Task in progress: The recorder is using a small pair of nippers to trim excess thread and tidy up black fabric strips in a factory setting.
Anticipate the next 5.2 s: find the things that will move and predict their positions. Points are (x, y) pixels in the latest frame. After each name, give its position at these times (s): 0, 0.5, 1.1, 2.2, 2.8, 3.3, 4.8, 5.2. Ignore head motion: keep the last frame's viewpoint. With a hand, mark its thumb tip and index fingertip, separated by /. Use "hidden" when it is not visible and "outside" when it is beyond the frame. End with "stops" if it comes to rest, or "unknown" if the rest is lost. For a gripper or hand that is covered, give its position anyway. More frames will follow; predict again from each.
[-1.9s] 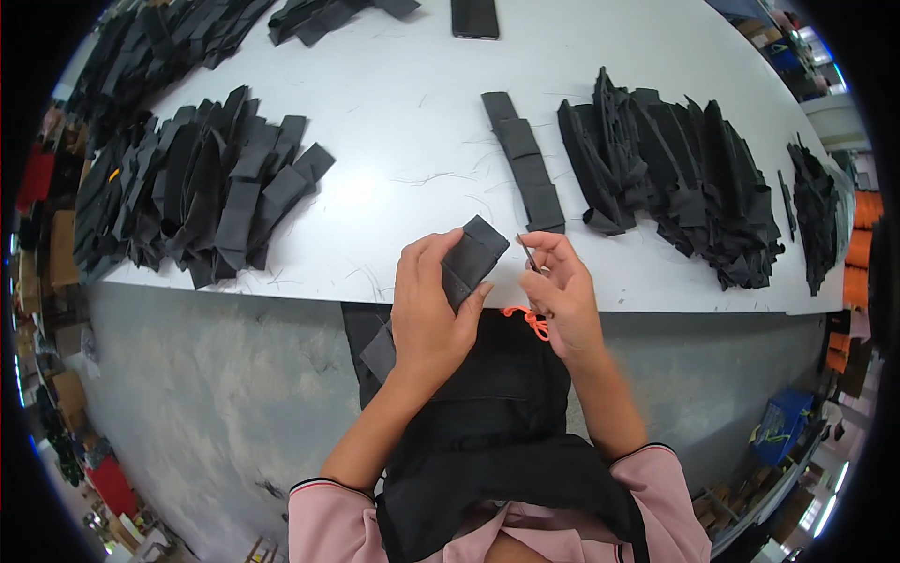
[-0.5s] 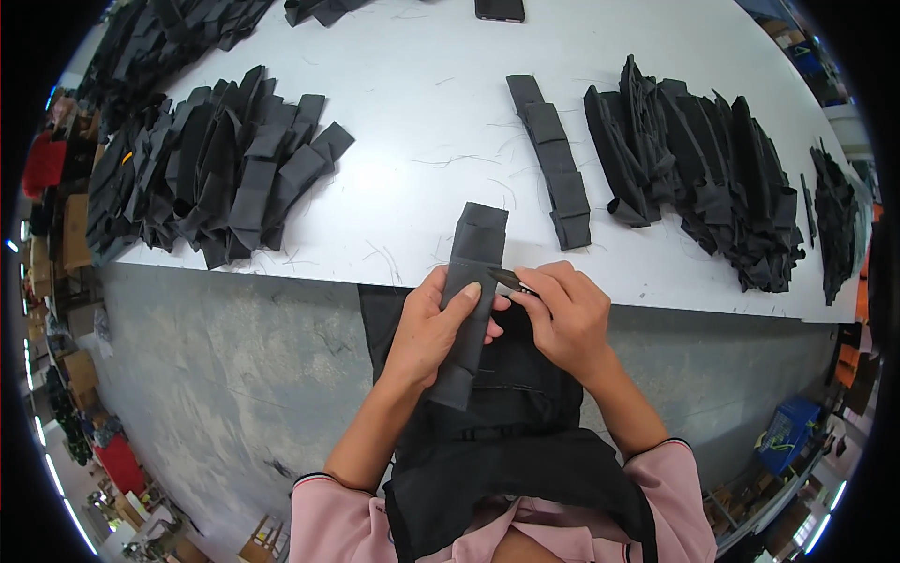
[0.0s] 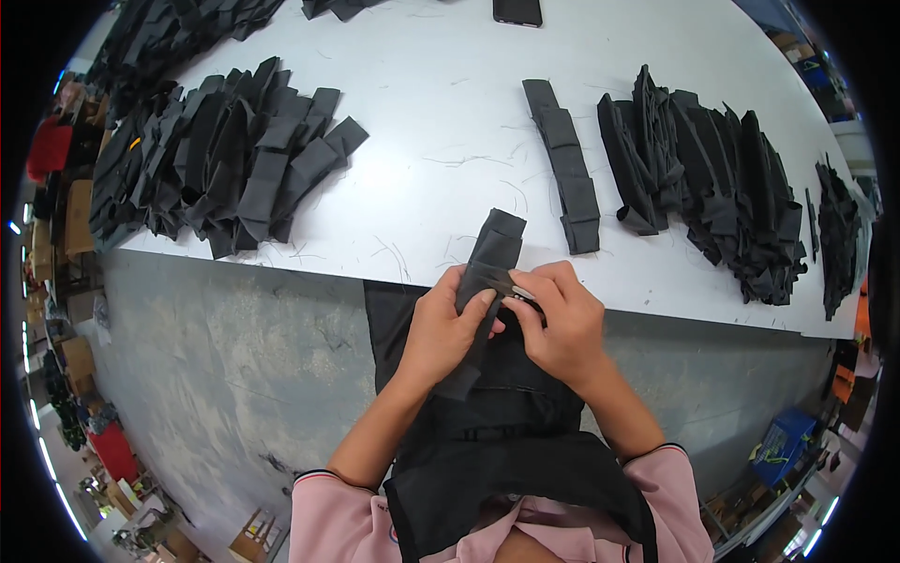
black looped fabric strip: (480, 298) (481, 277) (481, 303) (477, 333) (474, 343) (464, 311) (465, 301) (479, 298)
thread nippers with orange cord: (515, 291) (504, 289) (534, 286) (514, 291) (501, 328) (533, 317) (510, 285) (530, 295)
left hand: (490, 290)/(486, 278) (475, 292)/(461, 256) (494, 298)/(499, 280) (487, 329)/(487, 324) (490, 341)/(486, 335) (463, 305)/(469, 291) (463, 309)/(475, 283) (476, 316)/(469, 268)
right hand: (514, 298)/(519, 275) (507, 297)/(511, 280) (507, 294)/(516, 276) (505, 300)/(508, 277) (517, 338)/(506, 315) (530, 327)/(527, 306) (509, 295)/(518, 278) (522, 294)/(528, 276)

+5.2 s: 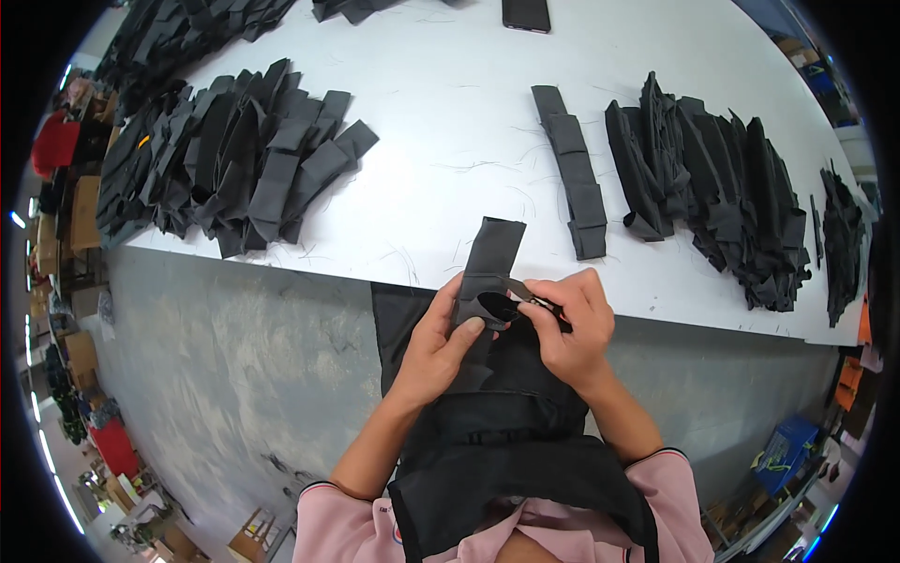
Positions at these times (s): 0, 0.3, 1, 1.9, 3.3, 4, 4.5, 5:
black looped fabric strip: (484, 303) (487, 305) (453, 271) (441, 241) (446, 263) (455, 264) stops
thread nippers with orange cord: (534, 300) (523, 300) (527, 253) (485, 349) (504, 326) (511, 328) (494, 333) (493, 334)
left hand: (481, 320)/(475, 273) (484, 322)/(473, 277) (447, 256)/(458, 237) (425, 220)/(446, 214) (440, 233)/(453, 228) (453, 241)/(462, 229) (450, 248)/(458, 231) (444, 249)/(469, 241)
right hand: (526, 299)/(532, 281) (518, 303)/(514, 282) (525, 267)/(529, 251) (494, 356)/(494, 338) (511, 342)/(508, 313) (518, 341)/(513, 316) (499, 345)/(506, 329) (497, 347)/(499, 327)

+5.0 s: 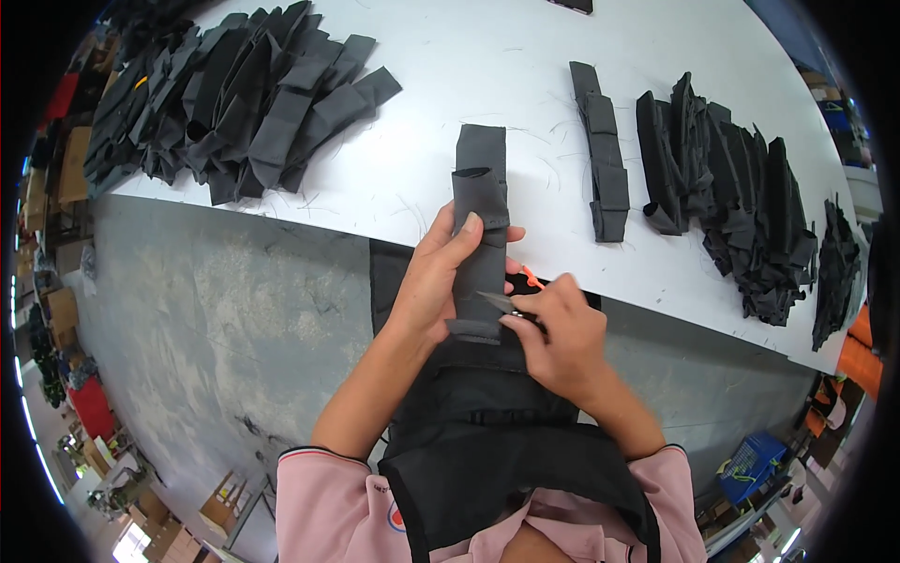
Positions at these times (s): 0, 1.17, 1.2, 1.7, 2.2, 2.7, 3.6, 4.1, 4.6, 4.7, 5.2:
black looped fabric strip: (480, 234) (496, 291) (499, 288) (497, 290) (497, 293) (500, 300) (512, 258) (496, 265) (500, 273) (503, 279) (505, 293)
thread nippers with orange cord: (510, 307) (562, 254) (564, 268) (551, 290) (545, 295) (541, 287) (564, 275) (555, 279) (552, 272) (549, 271) (546, 282)
left hand: (469, 210)/(494, 206) (509, 297)/(506, 276) (504, 292)/(502, 275) (498, 289)/(504, 281) (498, 296)/(492, 296) (519, 315)/(505, 293) (506, 270)/(513, 254) (504, 270)/(497, 269) (506, 281)/(500, 282) (509, 287)/(503, 287) (511, 309)/(506, 303)
right hand: (512, 321)/(519, 300) (540, 259)/(548, 240) (549, 272)/(562, 248) (548, 299)/(553, 277) (539, 306)/(549, 281) (527, 294)/(537, 275) (532, 280)/(537, 288) (551, 286)/(565, 264) (551, 284)/(563, 257) (551, 285)/(558, 259) (549, 294)/(548, 267)

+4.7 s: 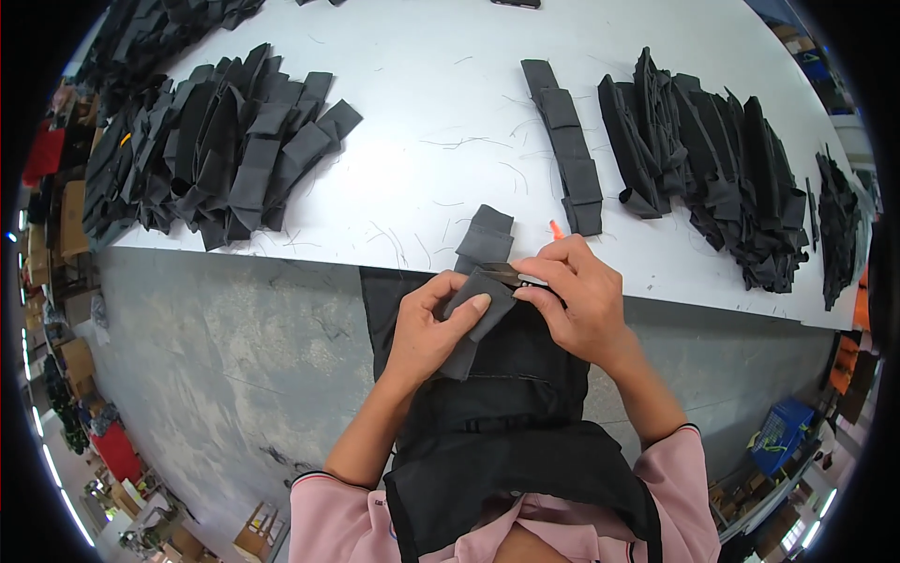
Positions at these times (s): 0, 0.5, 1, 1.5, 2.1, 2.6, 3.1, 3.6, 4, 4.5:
black looped fabric strip: (478, 290) (482, 303) (478, 289) (479, 286) (471, 290) (463, 294) (461, 297) (464, 299) (474, 301) (476, 303)
thread nippers with orange cord: (519, 277) (517, 288) (527, 297) (528, 289) (548, 303) (522, 261) (516, 313) (516, 322) (506, 322) (506, 325)
left hand: (484, 297)/(480, 298) (488, 318)/(484, 313) (489, 302)/(483, 297) (487, 290)/(484, 293) (468, 270)/(460, 298) (458, 259)/(463, 283) (456, 264)/(468, 270) (462, 263)/(469, 286) (469, 266)/(479, 284) (472, 268)/(470, 299)
right hand: (525, 290)/(525, 264) (523, 300)/(517, 273) (527, 310)/(524, 284) (530, 299)/(531, 277) (524, 320)/(538, 273) (492, 270)/(502, 260) (514, 323)/(517, 299) (514, 335)/(522, 312) (505, 334)/(515, 316) (505, 337)/(515, 319)

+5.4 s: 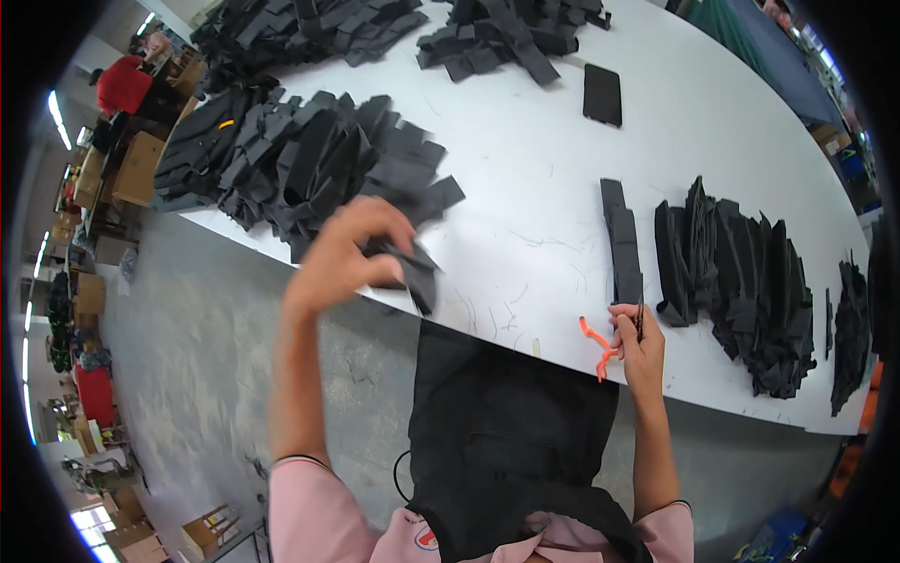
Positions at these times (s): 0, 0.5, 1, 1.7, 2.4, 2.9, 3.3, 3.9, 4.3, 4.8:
black looped fabric strip: (405, 265) (344, 162) stops
thread nippers with orange cord: (638, 321) (628, 288) (595, 309) (619, 303) (614, 308) (596, 322) (590, 344) (592, 348) (587, 355) (591, 357)
black looped fabric strip: (623, 246) (617, 242) (588, 261) (582, 274) (580, 292) (556, 335) (548, 350) (547, 362) (546, 370) (547, 375)
left hand: (411, 267)/(402, 247) (289, 195)/(299, 199) (576, 273)/(572, 253) (581, 323)/(560, 263) (547, 307)/(554, 272) (548, 290)/(558, 311) (549, 292)/(557, 324) (551, 305)/(558, 335) (554, 314)/(560, 346) (554, 321)/(560, 351)
right hand: (621, 318)/(614, 314) (601, 267)/(635, 239) (567, 307)/(596, 274) (595, 309)/(585, 300) (592, 316)/(601, 290) (576, 341)/(568, 324) (589, 355)/(595, 326) (599, 363)/(599, 336) (594, 369)/(594, 342) (592, 368)/(592, 345)

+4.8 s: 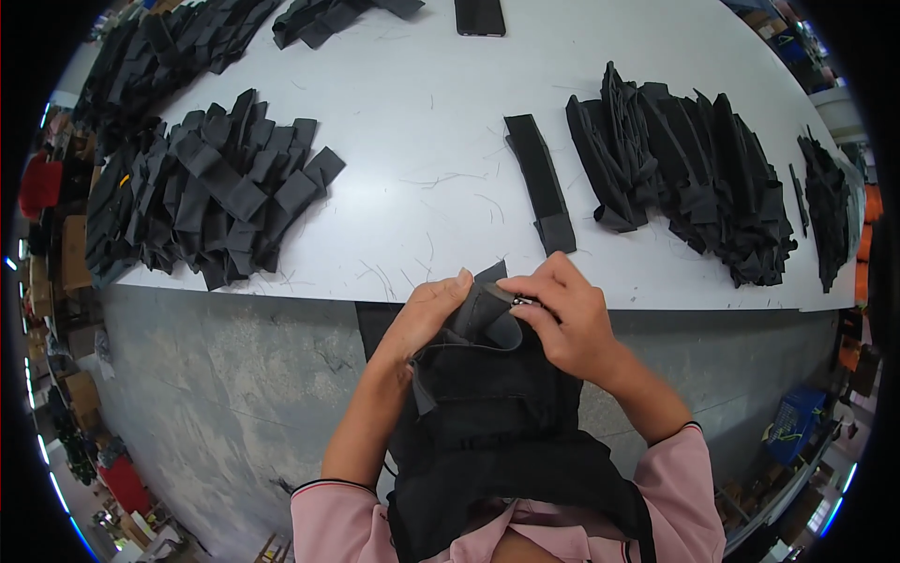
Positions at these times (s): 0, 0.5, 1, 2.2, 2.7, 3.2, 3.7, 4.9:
thread nippers with orange cord: (515, 298) (501, 324) (500, 336) (528, 275) (496, 294) (502, 296) (496, 302) (484, 343)
black looped fabric strip: (471, 331) (463, 338) (465, 350) (463, 262) (449, 250) (453, 252) (441, 240) (438, 258)
left hand: (465, 267)/(487, 296) (474, 274)/(483, 313) (486, 292)/(494, 326) (483, 307)/(467, 268) (475, 296)/(449, 257) (478, 297)/(451, 261) (451, 253)/(462, 236) (405, 252)/(456, 239)
right hand: (522, 310)/(510, 285) (525, 328)/(505, 313) (522, 337)/(499, 323) (502, 278)/(498, 257) (508, 309)/(503, 282) (514, 307)/(510, 284) (481, 311)/(487, 285) (485, 347)/(487, 330)

